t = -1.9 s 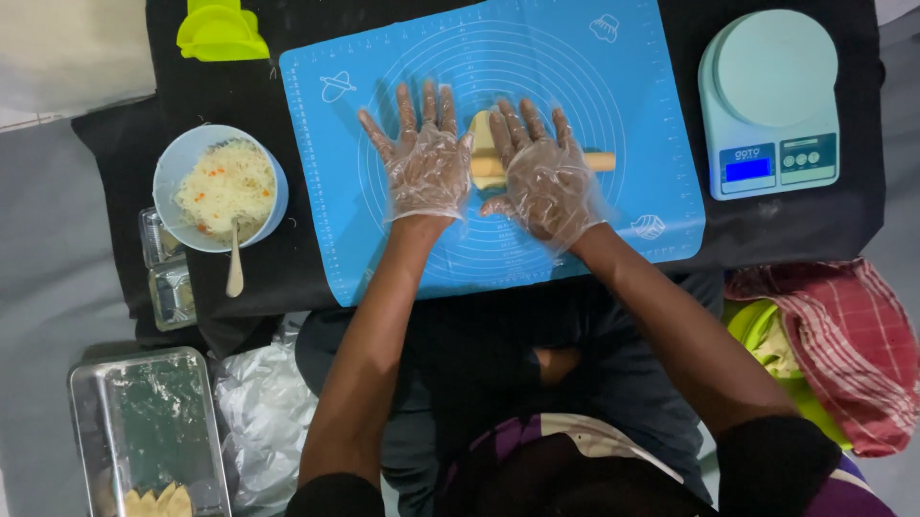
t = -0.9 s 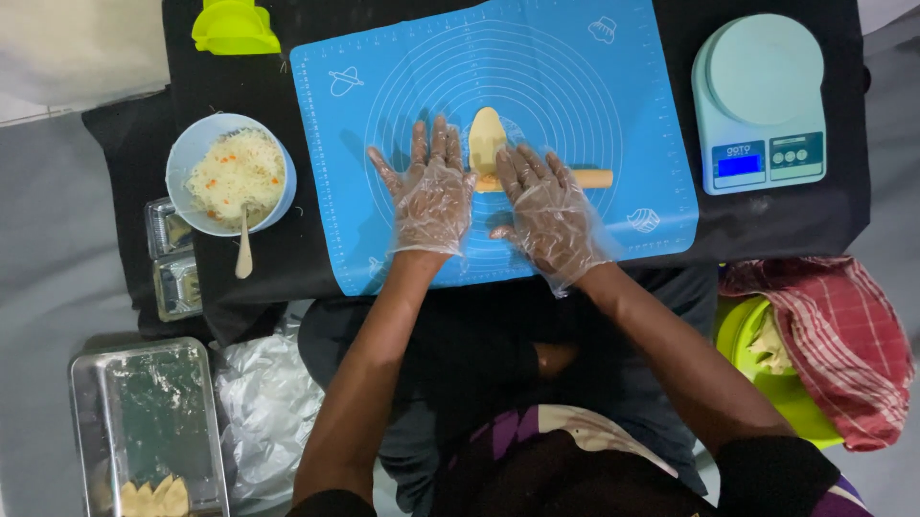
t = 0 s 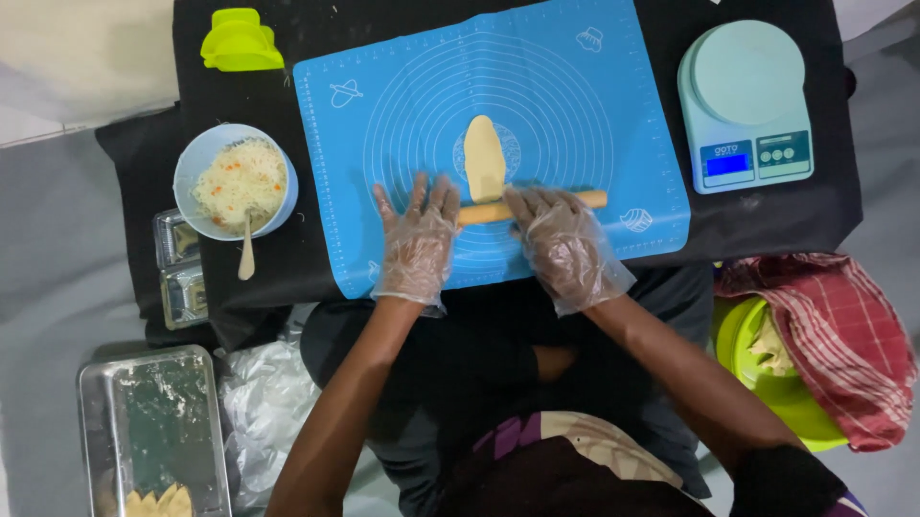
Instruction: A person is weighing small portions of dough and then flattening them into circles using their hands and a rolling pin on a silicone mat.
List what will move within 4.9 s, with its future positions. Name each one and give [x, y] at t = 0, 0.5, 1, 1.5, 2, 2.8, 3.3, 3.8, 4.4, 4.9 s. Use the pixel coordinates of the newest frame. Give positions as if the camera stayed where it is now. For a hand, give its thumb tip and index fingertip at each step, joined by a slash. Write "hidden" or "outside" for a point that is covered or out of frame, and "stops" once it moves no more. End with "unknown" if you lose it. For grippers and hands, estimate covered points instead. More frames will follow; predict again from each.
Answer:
wooden rolling pin: [503, 210] [512, 192] [514, 159] [510, 119] [512, 147] [508, 185] [509, 214] [512, 173] [512, 122] [512, 101]
left hand: [460, 231]/[456, 189] [476, 200]/[464, 170] [482, 120]/[451, 75] [466, 25]/outside [483, 104]/[449, 57] [476, 195]/[457, 146] [455, 229]/[459, 188] [473, 190]/[456, 153] [478, 78]/[447, 33] [469, 32]/outside
right hand: [511, 234]/[506, 191] [519, 199]/[519, 152] [491, 144]/[493, 91] [481, 70]/[489, 12] [484, 114]/[503, 55] [488, 217]/[499, 149] [511, 228]/[504, 190] [503, 188]/[497, 151] [487, 75]/[491, 24] [491, 33]/outside

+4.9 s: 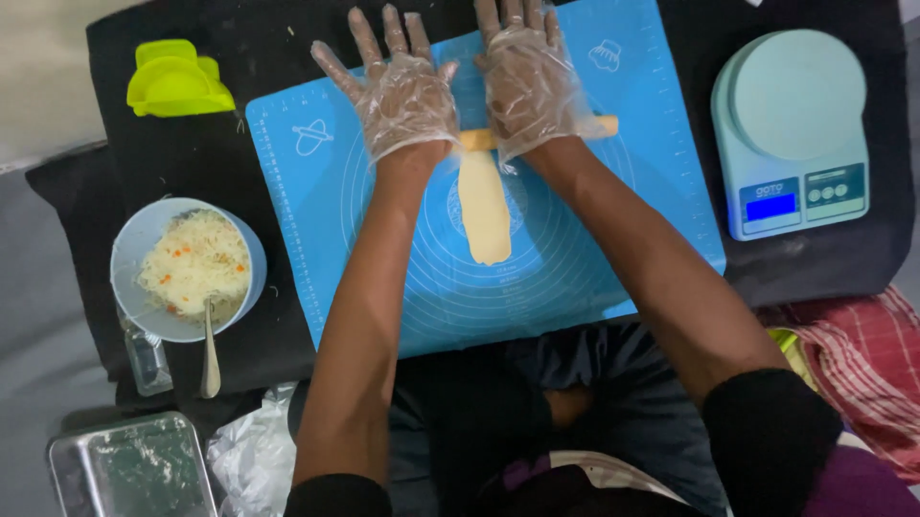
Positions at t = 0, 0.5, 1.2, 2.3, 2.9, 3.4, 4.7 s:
wooden rolling pin: [509, 136] [500, 127] [588, 114] [588, 114] [588, 114] [588, 114] [536, 194]
left hand: [454, 62]/[411, 9] [428, 101]/[385, 53] [400, 206]/[384, 188] [412, 198]/[396, 173] [484, 236]/[465, 220] [465, 220]/[464, 210] [469, 163]/[435, 129]
right hand: [480, 55]/outside [493, 134]/[498, 81] [472, 162]/[479, 135] [470, 147]/[470, 131] [492, 178]/[482, 174] [541, 182]/[543, 180] [541, 193]/[549, 189]

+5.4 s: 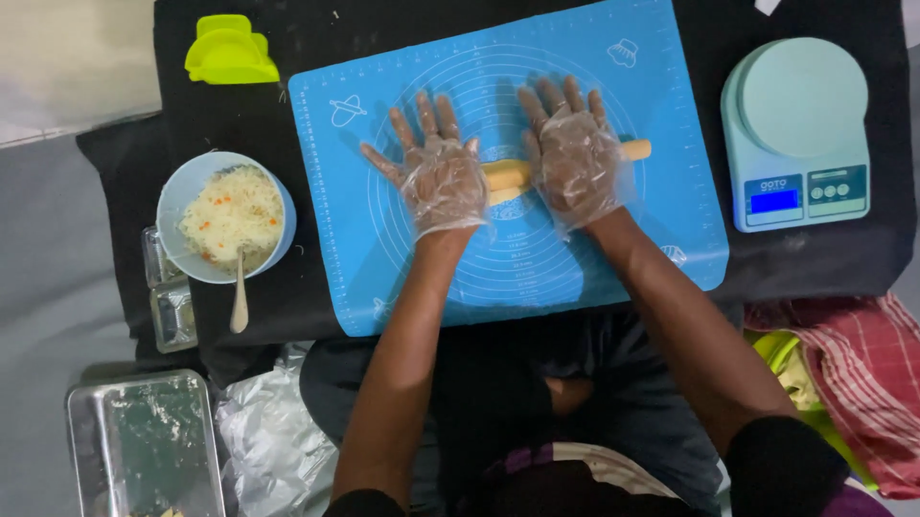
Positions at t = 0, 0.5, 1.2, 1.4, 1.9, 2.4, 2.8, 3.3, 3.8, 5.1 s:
wooden rolling pin: [540, 168] [537, 153] [535, 150] [535, 167] [531, 140] [531, 142] [533, 167] [532, 142] [533, 181] [546, 185]
left hand: [475, 141]/[438, 97] [460, 106]/[422, 64] [462, 105]/[424, 63] [476, 144]/[430, 88] [476, 96]/[437, 50] [476, 108]/[434, 55] [478, 148]/[451, 91] [476, 99]/[444, 50] [497, 197]/[465, 134] [460, 201]/[446, 204]
right hand: [524, 134]/[520, 91] [526, 121]/[521, 46] [537, 117]/[521, 41] [541, 127]/[530, 78] [533, 82]/[513, 22] [526, 95]/[514, 34] [540, 135]/[524, 88] [521, 97]/[517, 39] [498, 217]/[523, 131] [531, 205]/[526, 169]

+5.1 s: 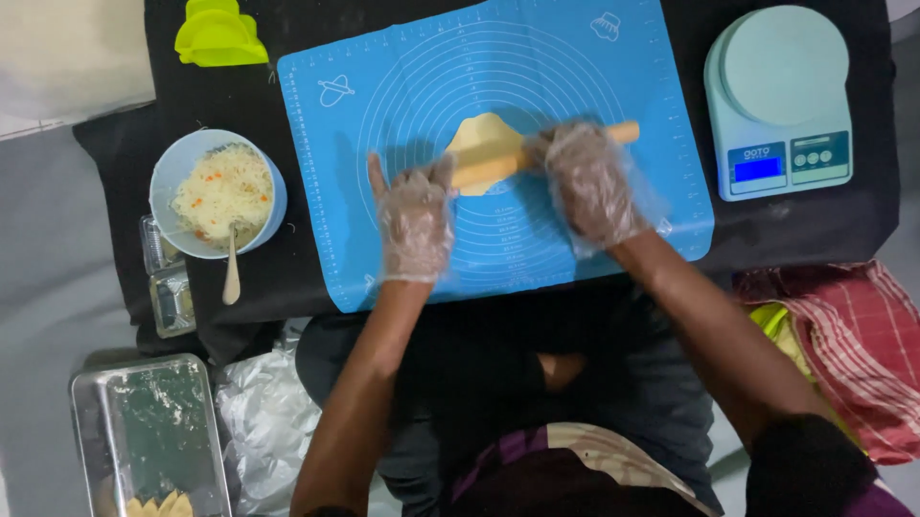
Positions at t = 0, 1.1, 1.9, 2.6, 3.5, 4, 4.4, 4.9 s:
wooden rolling pin: [535, 158] [535, 158] [546, 181] [522, 115] [516, 101] [520, 116] [516, 93] [515, 135]
left hand: [450, 173]/[436, 177] [479, 153]/[447, 106] [492, 195]/[449, 144] [466, 75]/[429, 28] [441, 46]/[401, 1] [452, 82]/[411, 35] [445, 40]/outside [472, 137]/[443, 74]
right hand: [519, 177]/[514, 141] [497, 169]/[501, 88] [536, 195]/[530, 148] [464, 77]/[474, 14] [471, 49]/outside [484, 82]/[491, 23] [480, 50]/outside [469, 160]/[495, 75]

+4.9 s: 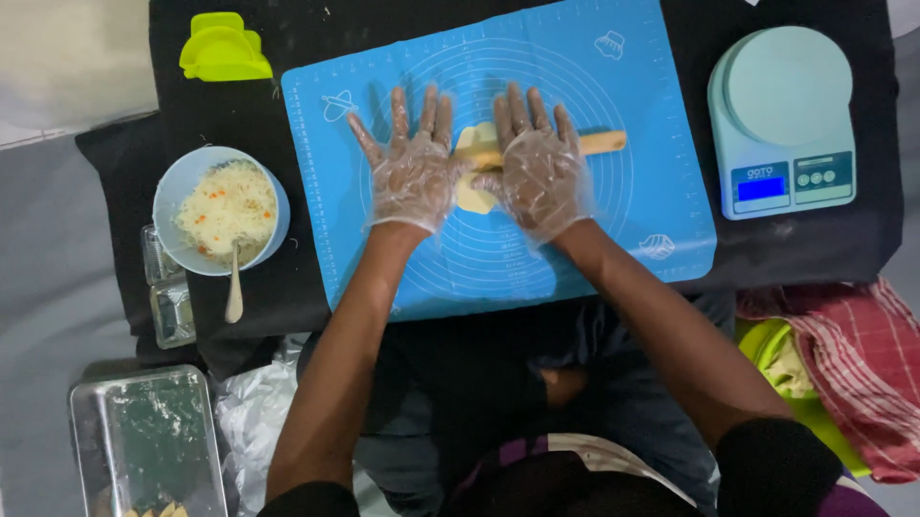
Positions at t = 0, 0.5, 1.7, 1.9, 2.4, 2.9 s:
wooden rolling pin: [519, 154] [520, 184] [523, 227] [526, 225] [540, 177] [531, 133]
left hand: [476, 155]/[447, 92] [479, 226]/[454, 162] [437, 263]/[448, 217] [431, 255]/[450, 215] [478, 199]/[464, 163] [477, 89]/[435, 44]
right hand: [473, 177]/[499, 94] [481, 246]/[498, 160] [513, 268]/[526, 220] [534, 238]/[535, 179] [532, 172]/[528, 120] [480, 75]/[483, 16]

